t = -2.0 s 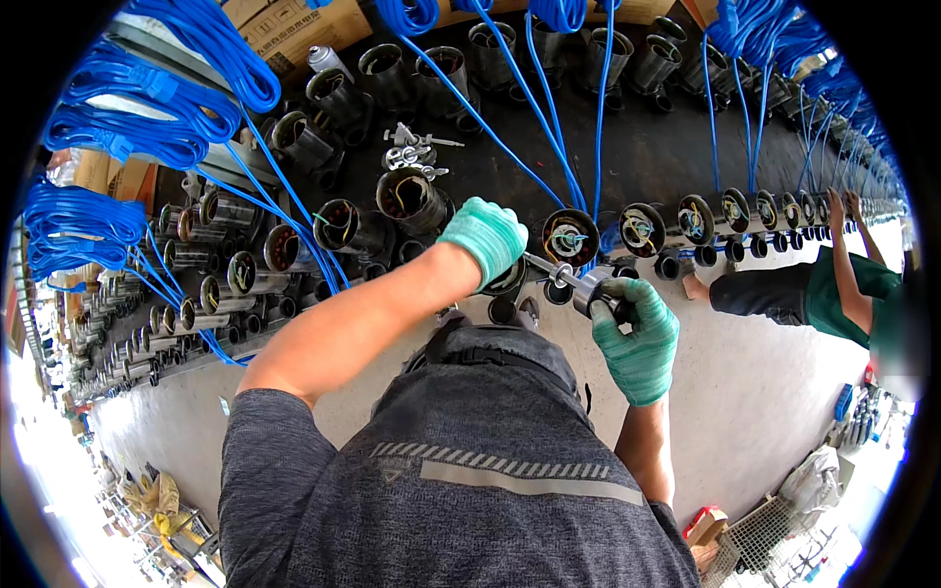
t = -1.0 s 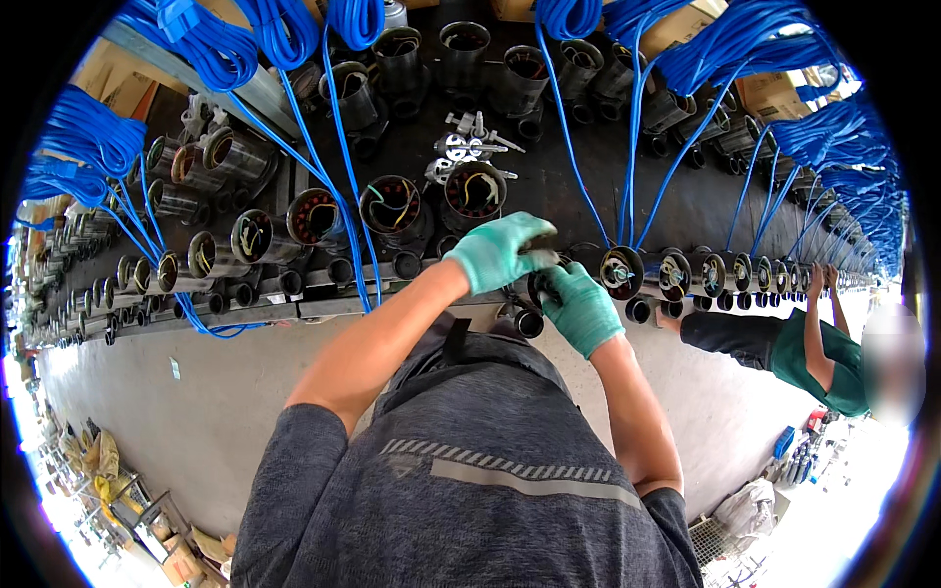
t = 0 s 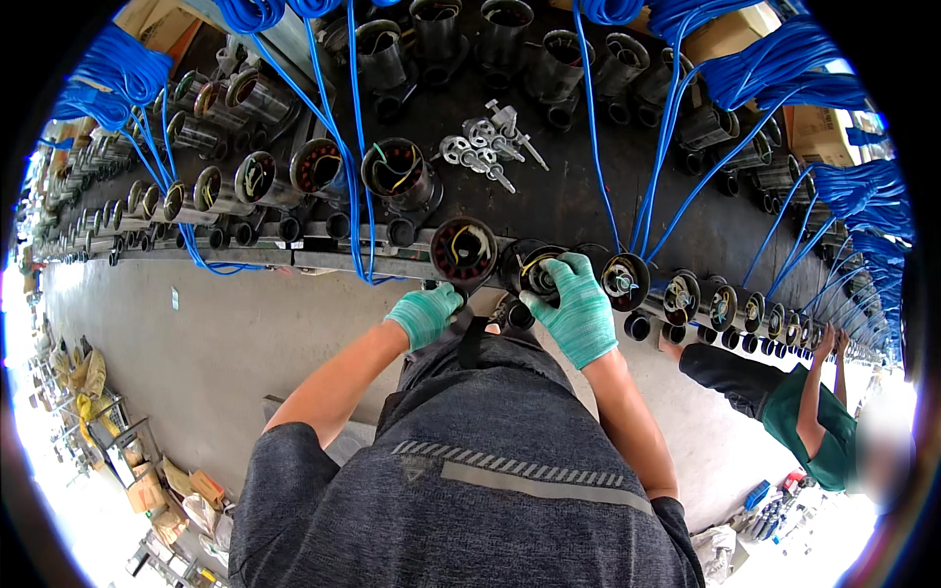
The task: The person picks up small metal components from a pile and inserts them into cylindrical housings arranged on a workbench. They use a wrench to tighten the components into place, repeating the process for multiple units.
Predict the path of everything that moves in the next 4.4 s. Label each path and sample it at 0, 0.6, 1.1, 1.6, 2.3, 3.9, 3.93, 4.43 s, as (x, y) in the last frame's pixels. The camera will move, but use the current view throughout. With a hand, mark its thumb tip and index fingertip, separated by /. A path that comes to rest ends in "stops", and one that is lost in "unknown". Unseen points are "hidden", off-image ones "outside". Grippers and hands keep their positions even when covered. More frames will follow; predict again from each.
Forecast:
steel rotor with shaft: hidden hidden (531, 127) (513, 159) (561, 280) (537, 300) (536, 298) (495, 259)
left hand: (451, 316)/(456, 302) (456, 307)/(460, 285) (398, 286)/(399, 267) (448, 193)/(476, 135) (547, 320)/(577, 259) (481, 239)/(482, 225) (482, 236)/(484, 222) (491, 238)/(495, 217)
right hand: (528, 298)/(548, 265) (480, 182)/(495, 162) (545, 134)/(535, 124) (492, 196)/(517, 155) (541, 297)/(573, 262) (538, 319)/(563, 304) (536, 316)/(560, 300) (481, 265)/(494, 246)

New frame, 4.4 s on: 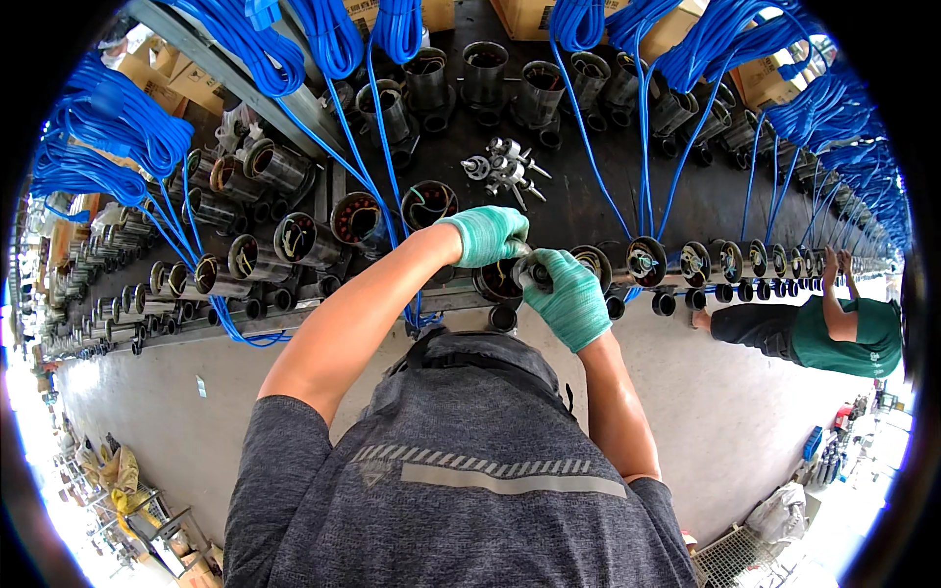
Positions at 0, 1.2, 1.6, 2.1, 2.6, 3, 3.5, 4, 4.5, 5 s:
steel rotor with shaft: (531, 272) (528, 262) (516, 266) (509, 267) (509, 274) (509, 271) (500, 268) stops
steel rotor with shaft: hidden hidden hidden hidden hidden hidden hidden (485, 150) (475, 92) (461, 219)
cylindrical motor housing: (429, 207) (429, 207) (429, 207) (429, 207) (442, 240) (438, 287) stops
left hand: (525, 254)/(521, 237) (484, 271)/(501, 261) (498, 231)/(502, 235) (493, 252)/(492, 241) (446, 314)/(449, 304) (446, 346)/(445, 341) (414, 334)/(411, 321) (376, 339)/(372, 322) (442, 217)/(466, 177) (463, 243)/(462, 174)
right hand: (525, 276)/(532, 257) (523, 264)/(541, 226) (511, 270)/(523, 224) (512, 280)/(520, 232) (508, 304)/(513, 257) (507, 309)/(510, 258) (472, 172)/(480, 154) (510, 139)/(492, 140) (558, 161)/(536, 120) (450, 228)/(471, 166)

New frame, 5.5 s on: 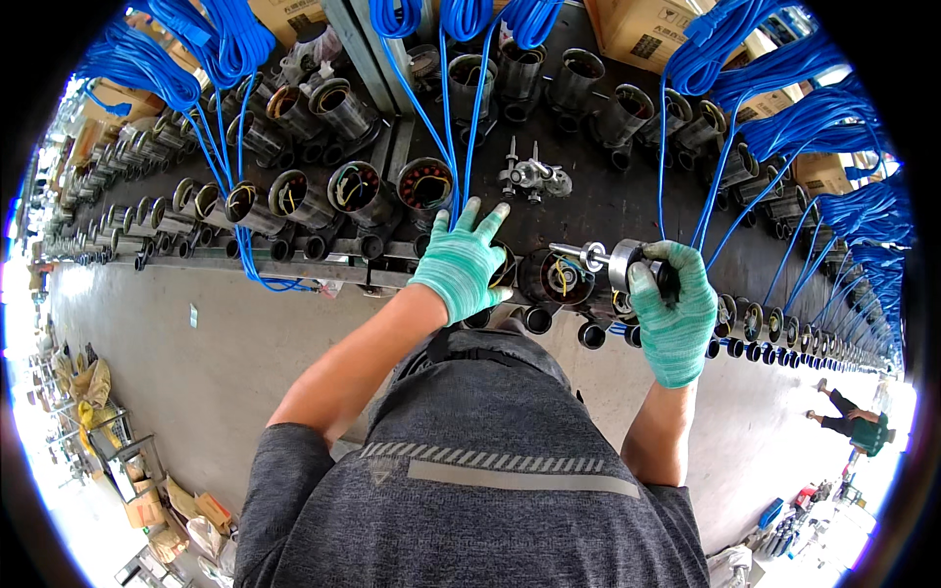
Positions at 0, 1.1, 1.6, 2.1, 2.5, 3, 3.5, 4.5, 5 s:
steel rotor with shaft: (626, 265) (490, 264) stops
steel rotor with shaft: hidden hidden hidden hidden hidden hidden (538, 174) (438, 221) (519, 230)
cylindrical motor housing: (493, 270) (476, 280) (476, 277) (475, 268) (467, 267) (465, 259) stops
cylindrical motor housing: (426, 190) (426, 190) (426, 190) (437, 193) (418, 260) (417, 267) stops
left hand: (503, 291)/(492, 262) (474, 300)/(473, 287) (475, 301)/(476, 280) (427, 274)/(430, 257) (418, 321)/(418, 311) (426, 328)/(420, 315) (396, 341)/(387, 331) (405, 228)/(430, 178) (406, 256)/(422, 225)
right hand: (634, 271)/(648, 252) (486, 272)/(495, 254) (493, 287)/(486, 259) (492, 294)/(488, 248) (493, 291)/(483, 247) (534, 234)/(523, 224) (546, 188)/(550, 158) (443, 255)/(466, 202) (522, 257)/(542, 216)

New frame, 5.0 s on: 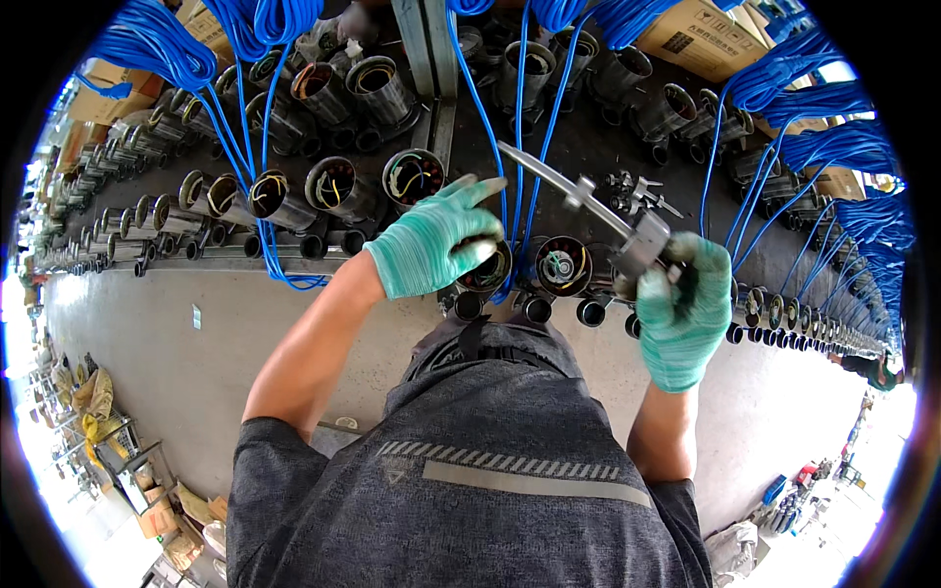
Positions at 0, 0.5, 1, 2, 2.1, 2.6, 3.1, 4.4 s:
steel rotor with shaft: (641, 245) (628, 280) (640, 280) (540, 272) (540, 272) (547, 276) (508, 266) (485, 261)
left hand: (489, 257)/(502, 224) (464, 279)/(464, 277) (474, 280)/(467, 272) (485, 303)/(475, 278) (481, 300)/(471, 275) (475, 302)/(465, 277) (476, 305)/(466, 278) (477, 298)/(477, 277)
right hand: (640, 271)/(667, 236) (631, 300)/(647, 283) (646, 300)/(660, 286) (548, 290)/(549, 265) (548, 290)/(549, 263) (553, 293)/(556, 268) (503, 277)/(507, 261) (492, 272)/(490, 252)

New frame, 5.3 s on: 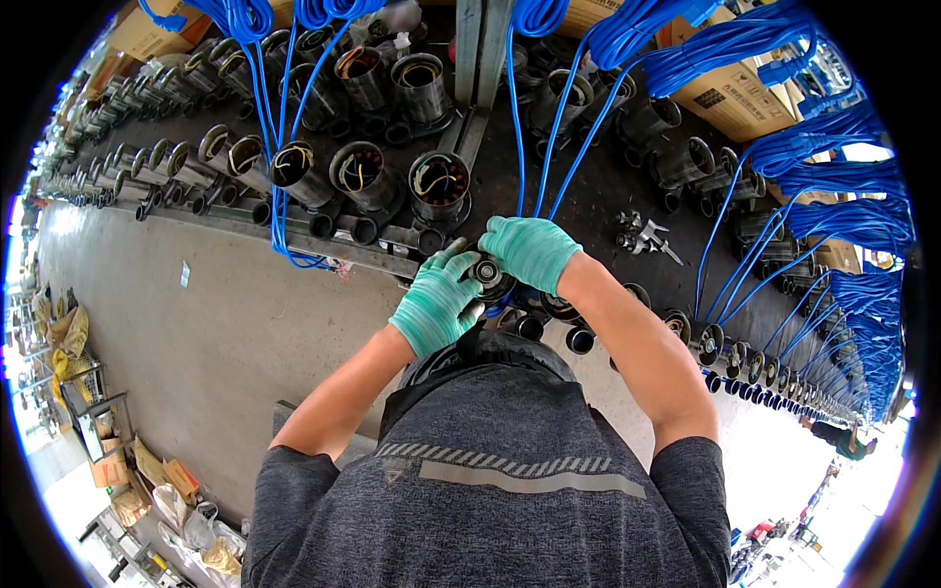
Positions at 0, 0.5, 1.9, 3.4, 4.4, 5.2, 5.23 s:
steel rotor with shaft: hidden hidden hidden (440, 243) (224, 267) (414, 226) (437, 233)
pair of steel rotors: (641, 235) (641, 235) (629, 231) (493, 246) (318, 154) (294, 156) (294, 156)
left hand: (479, 309)/(479, 287) (487, 281)/(470, 254) (398, 343)/(383, 319) (438, 299)/(452, 241) (229, 278)/(227, 266) (399, 259)/(422, 210) (406, 248)/(425, 196)
right hand: (497, 260)/(489, 245) (497, 257)/(489, 246) (644, 258)/(636, 208) (443, 286)/(468, 234) (340, 172)/(342, 136) (417, 234)/(425, 205) (442, 240)/(453, 212)

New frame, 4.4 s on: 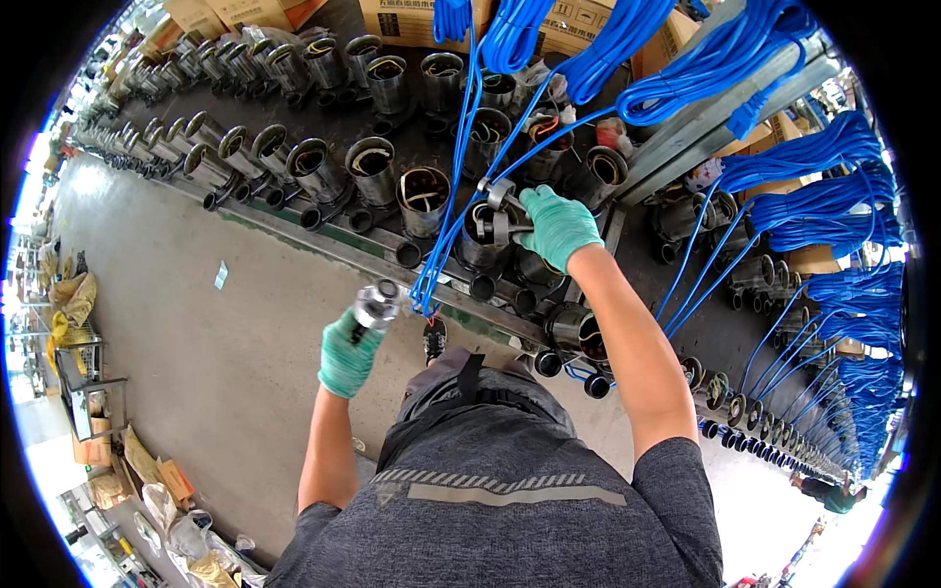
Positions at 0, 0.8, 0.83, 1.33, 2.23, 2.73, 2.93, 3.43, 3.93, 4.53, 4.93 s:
steel rotor with shaft: (375, 307) (670, 340) (679, 347) (687, 400) (601, 334) (584, 332) (586, 330) (589, 332) (591, 333) hidden hidden
pair of steel rotors: (501, 215) (500, 216) (500, 216) (500, 216) (500, 216) (500, 216) (500, 216) (500, 216) (500, 216) (495, 214) (493, 193)
cylindrical motor housing: (557, 252) (557, 252) (557, 252) (557, 252) (557, 252) (557, 252) (557, 252) (538, 250) (515, 297) (530, 306) (530, 306)
left hand: (383, 322)/(377, 307) (648, 360)/(657, 322) (646, 350)/(657, 310) (581, 334)/(603, 317) (573, 317)/(587, 306) (572, 315)/(585, 304) (572, 317)/(590, 303) (511, 321)/(513, 307) (489, 360)/(493, 347) (487, 328)/(489, 309) (486, 242)/(498, 216)
right hand: (526, 241)/(529, 204) (682, 351)/(697, 335) (693, 357)/(708, 342) (690, 409)/(703, 400) (597, 333)/(605, 322) (582, 338)/(591, 320) (581, 341)/(594, 315) (583, 340)/(597, 316) (587, 342)/(599, 322) (510, 220)/(527, 214) (513, 217)/(525, 210)

